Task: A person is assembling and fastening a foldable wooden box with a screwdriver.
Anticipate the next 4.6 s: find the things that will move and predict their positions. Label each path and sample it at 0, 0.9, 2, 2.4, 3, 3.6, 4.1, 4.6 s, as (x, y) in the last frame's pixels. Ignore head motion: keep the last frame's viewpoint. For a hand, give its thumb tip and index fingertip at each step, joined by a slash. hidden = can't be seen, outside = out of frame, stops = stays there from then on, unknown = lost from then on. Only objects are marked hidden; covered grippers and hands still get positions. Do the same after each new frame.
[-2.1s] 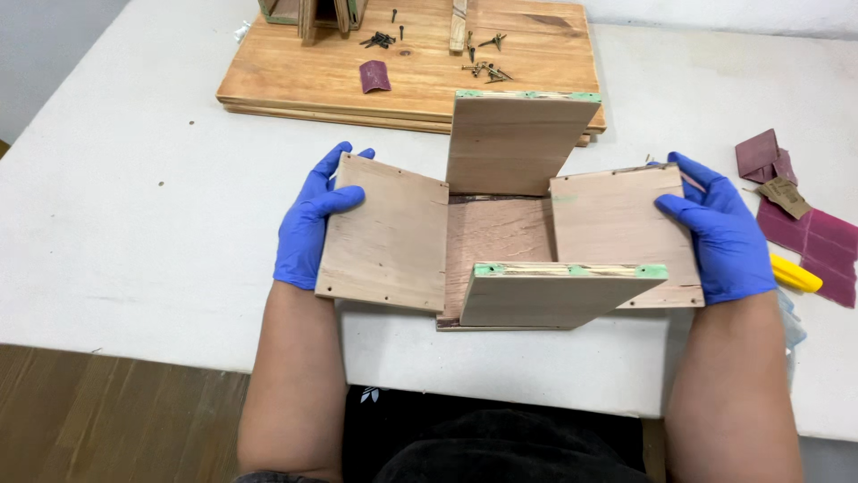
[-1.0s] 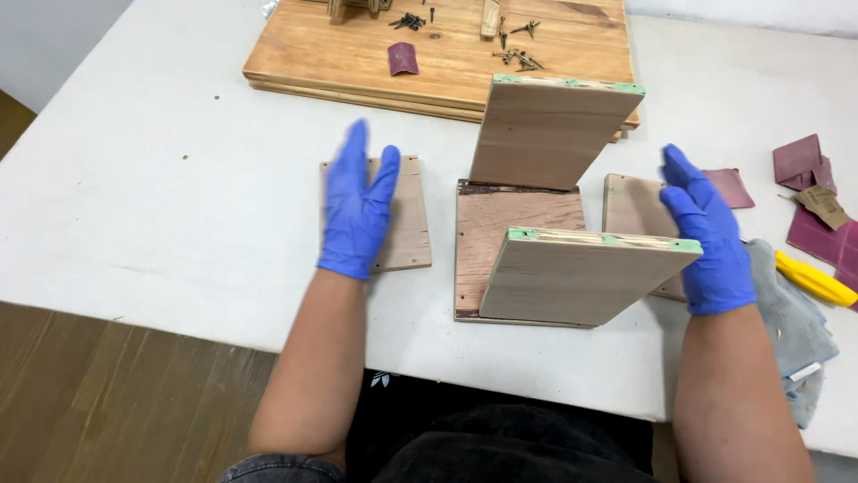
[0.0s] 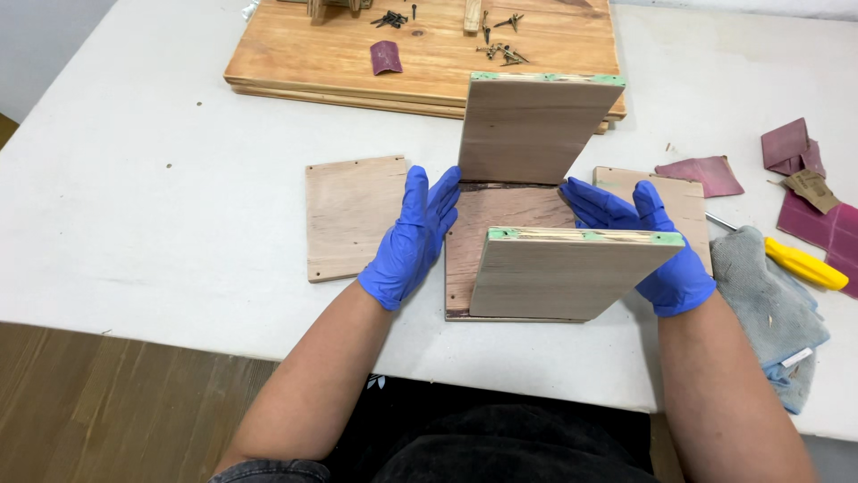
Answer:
plain plywood panel with green edges: (566, 274) (566, 274) (578, 319) (576, 341) (577, 342) (570, 249) (573, 260) (578, 281)
left hand: (411, 174)/(453, 167) (415, 177)/(455, 168) (485, 327)/(501, 296) (484, 344)/(512, 304) (490, 337)/(525, 314) (491, 297)/(515, 265) (492, 301)/(514, 279) (503, 319)/(518, 267)
right hand: (639, 184)/(574, 187) (636, 190)/(577, 189) (592, 351)/(556, 311) (584, 355)/(546, 315) (580, 345)/(539, 315) (587, 309)/(559, 256) (588, 313)/(577, 256) (573, 323)/(581, 246)

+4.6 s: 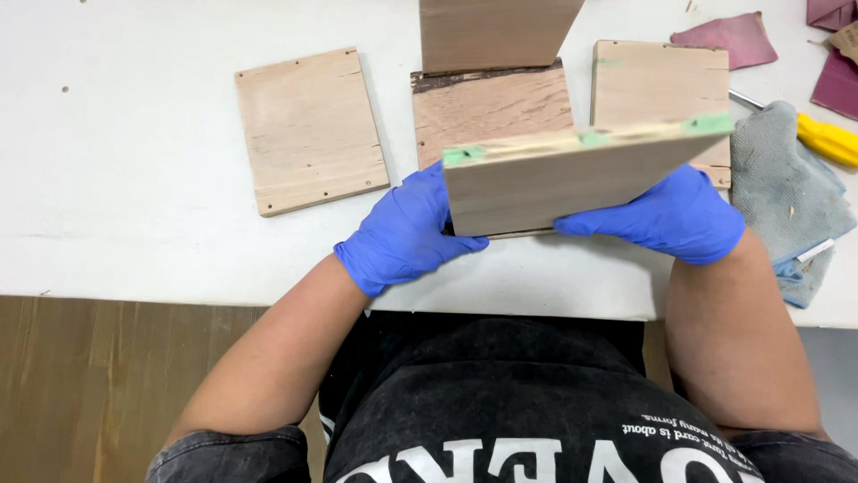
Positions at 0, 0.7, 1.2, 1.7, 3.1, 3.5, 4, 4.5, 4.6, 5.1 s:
plywood panel with drilled holes: (312, 131) (317, 129) (315, 131) (321, 120) (574, 86) (575, 144) (546, 131) (543, 137) (548, 123) (587, 141)
plain plywood panel with green edges: (570, 181) (721, 46) (706, 65) (699, 67) (715, 85) stops
left hand: (485, 234)/(500, 172) (339, 152)/(283, 90) (320, 131)/(249, 58) (361, 138)/(271, 35) (487, 150)/(491, 127) (478, 202)/(485, 179) (484, 178)/(492, 155) (480, 178)/(484, 156) (477, 180)/(485, 147) (477, 197)/(478, 156)
right hand: (564, 231)/(575, 138) (751, 86)/(749, 89) (710, 97)/(728, 68) (717, 96)/(785, 46) (612, 113)/(618, 73) (602, 168)/(624, 136) (578, 124)/(584, 120) (575, 126)/(571, 106) (583, 133)/(579, 111) (609, 169)/(638, 93)

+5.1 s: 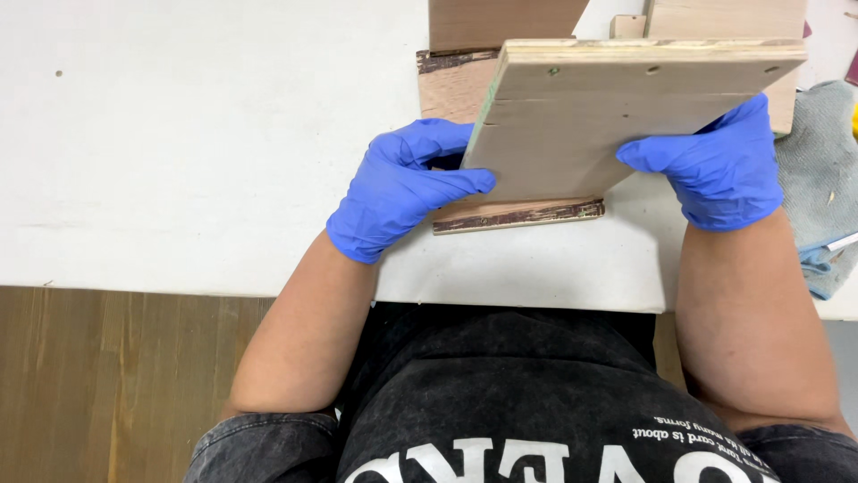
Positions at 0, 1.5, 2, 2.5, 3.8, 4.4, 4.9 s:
plywood panel with drilled holes: (603, 121) (597, 164) (590, 148) (635, 135) (586, 82) (574, 150) (556, 141)
left hand: (488, 180)/(489, 138) (498, 176)/(507, 121) (477, 166)/(478, 129) (628, 170)/(678, 105) (474, 107)/outside (449, 209)/(463, 168) (449, 193)/(459, 149)
right hand: (626, 150)/(659, 68) (609, 154)/(611, 127) (608, 144)/(596, 132) (598, 152)/(614, 122) (656, 93)/(621, 58) (640, 167)/(649, 99) (618, 146)/(619, 86)

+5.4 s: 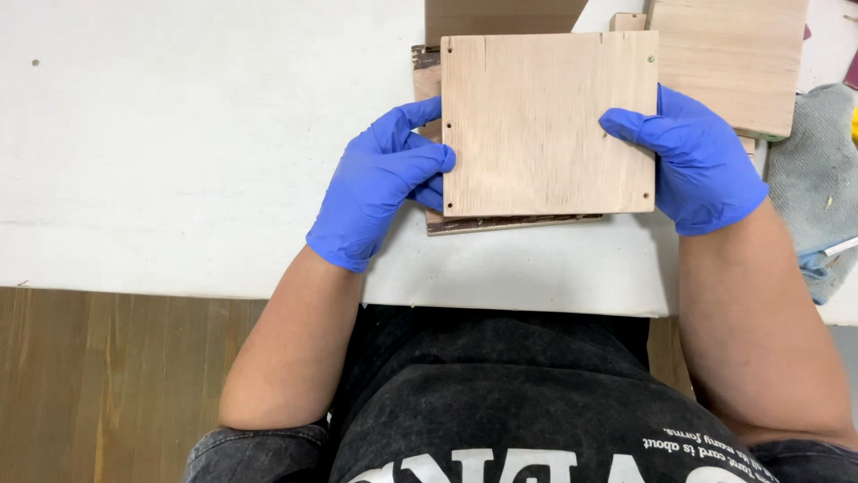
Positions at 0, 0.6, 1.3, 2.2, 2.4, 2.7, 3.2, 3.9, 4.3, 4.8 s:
plywood panel with drilled holes: (550, 125) (558, 123) (569, 139) (583, 175) (583, 175) (578, 173) (569, 155) (568, 103) (613, 67) (621, 16)
L-shaped plywood box assembly: (430, 74) (430, 74) (430, 74) (430, 74) (430, 74) (430, 74) (430, 74) (445, 82) (482, 80) (492, 158)
left hand: (449, 155)/(447, 108) (453, 171)/(451, 120) (449, 198)/(458, 142) (443, 216)/(455, 179) (446, 217)/(454, 179) (438, 212)/(448, 172) (444, 204)/(446, 157) (458, 238)/(460, 136) (449, 216)/(465, 146) (443, 242)/(440, 159)
right hand: (608, 119)/(592, 88) (619, 125)/(613, 69) (634, 148)/(637, 80) (627, 201)/(643, 157) (628, 200)/(654, 146) (624, 201)/(654, 141) (596, 198)/(609, 123) (634, 124)/(596, 101) (675, 105)/(670, 81) (703, 46)/(692, 29)

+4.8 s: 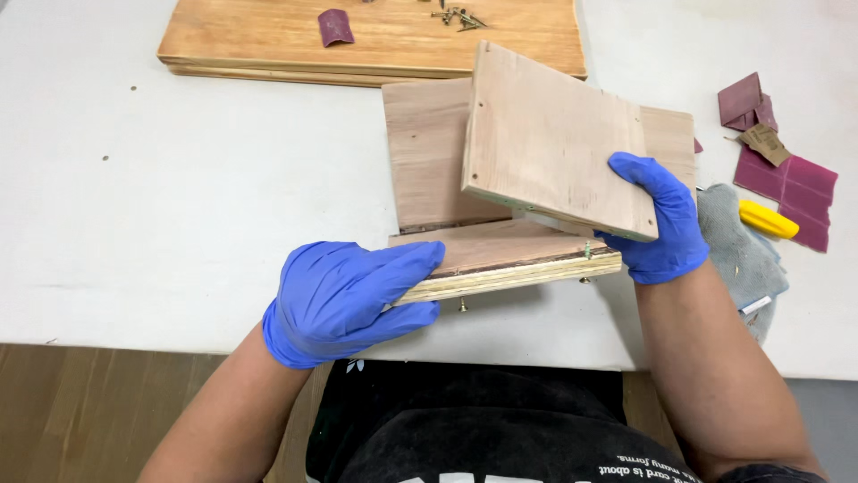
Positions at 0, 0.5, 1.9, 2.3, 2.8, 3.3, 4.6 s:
plywood panel with drilled holes: (559, 142) (510, 137) (514, 150) (505, 147) (507, 135) (503, 136) (525, 115)
L-shaped plywood box assembly: (469, 239) (463, 230) (491, 257) (503, 244) (498, 239) (493, 250) (498, 223)
left hand: (432, 302)/(430, 238) (469, 272)/(405, 212) (454, 282)/(407, 190) (457, 276)/(406, 179) (565, 254)/(576, 228) (575, 278)/(555, 247) (449, 227)/(300, 136)
right hand: (616, 164)/(609, 152) (569, 152)/(581, 154) (578, 160)/(556, 134) (574, 143)/(546, 124) (593, 151)/(583, 140) (594, 134)/(588, 134) (602, 128)/(599, 125)

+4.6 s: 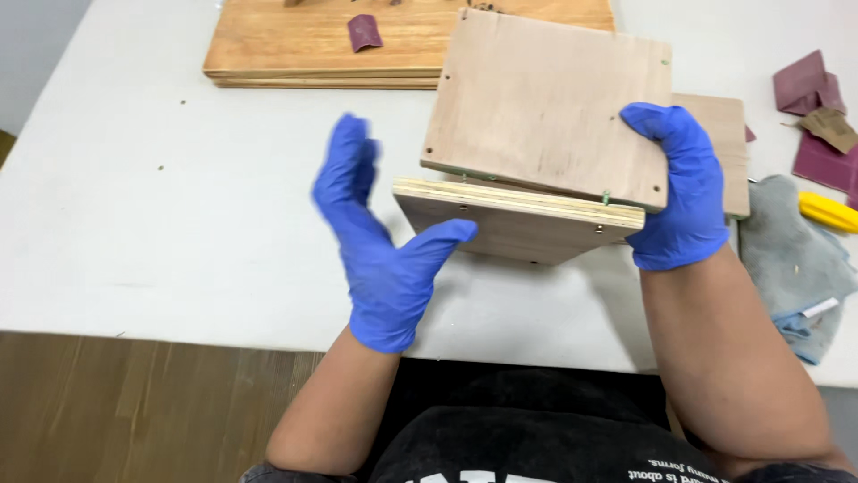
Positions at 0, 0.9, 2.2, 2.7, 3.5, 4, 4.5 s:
plywood panel with drilled holes: (550, 110) (513, 104) (517, 114) (520, 115) (525, 123) (537, 115) (531, 117)
L-shaped plywood box assembly: (516, 225) (505, 233) (520, 225) (517, 230) (518, 236) (538, 224) (526, 233)
left hand: (470, 228)/(325, 144) (472, 242)/(413, 200) (553, 215)/(566, 205) (573, 237)/(571, 211) (611, 259)/(569, 224) (595, 209)/(654, 182) (613, 226)/(618, 231)
right hand: (632, 120)/(629, 117) (600, 105)/(604, 104) (601, 108)/(600, 107) (602, 111)/(571, 93) (602, 120)/(559, 102) (617, 112)/(574, 98) (620, 115)/(575, 105)

